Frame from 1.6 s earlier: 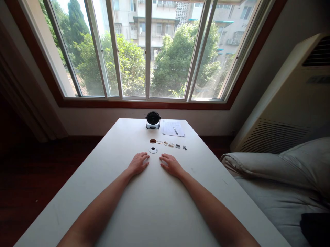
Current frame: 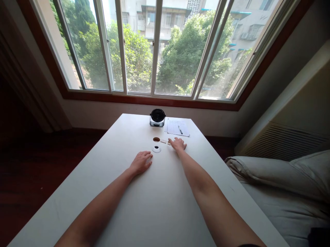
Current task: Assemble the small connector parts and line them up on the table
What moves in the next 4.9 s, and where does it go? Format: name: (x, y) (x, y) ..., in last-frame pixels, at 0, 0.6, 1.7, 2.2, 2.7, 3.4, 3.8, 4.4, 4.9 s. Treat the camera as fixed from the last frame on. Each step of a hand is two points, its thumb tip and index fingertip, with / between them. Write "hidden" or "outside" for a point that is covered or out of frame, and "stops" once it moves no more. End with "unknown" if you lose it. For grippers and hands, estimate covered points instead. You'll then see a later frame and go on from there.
bunch of small connector parts: (168, 143) (170, 145) (168, 148) (170, 147) (173, 146) (167, 160) (171, 159) (173, 161) (179, 162)
right hand: (170, 139)/(175, 139) (166, 139)/(170, 139) (170, 143)/(170, 142) (160, 145)/(165, 140) (168, 146)/(171, 141) (167, 160)/(165, 152) (181, 149)/(180, 145) (184, 149)/(179, 148) (188, 149)/(184, 150)

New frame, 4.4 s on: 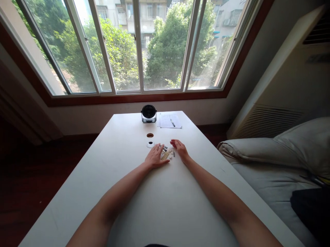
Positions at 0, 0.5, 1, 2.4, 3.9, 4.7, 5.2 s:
bunch of small connector parts: (167, 154) (173, 153) (177, 154) (147, 159) hidden hidden hidden
left hand: (169, 161)/(165, 146) (178, 159)/(175, 149) (181, 157)/(180, 154) (151, 162)/(152, 161) (137, 148)/(134, 149) (134, 144)/(134, 144) (133, 140)/(133, 142)
right hand: (176, 141)/(171, 141) (180, 140)/(176, 142) (185, 139)/(182, 142) (182, 141)/(180, 144) (158, 149)/(156, 151) (157, 152)/(156, 154) (157, 152)/(156, 154)

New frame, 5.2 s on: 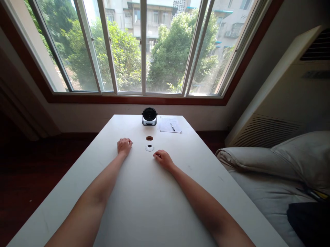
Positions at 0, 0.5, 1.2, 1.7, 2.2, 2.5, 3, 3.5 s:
left hand: (132, 142)/(132, 143) (126, 145)/(121, 143) (133, 145)/(130, 141) (131, 142)/(129, 138) (144, 164)/(145, 154) (147, 163)/(147, 153) unknown
right hand: (156, 156)/(154, 157) (155, 156)/(154, 158) (155, 156)/(154, 158) (154, 158)/(153, 159) (154, 160)/(153, 156) (153, 163)/(151, 154) (152, 160)/(151, 151) (154, 165)/(152, 156)

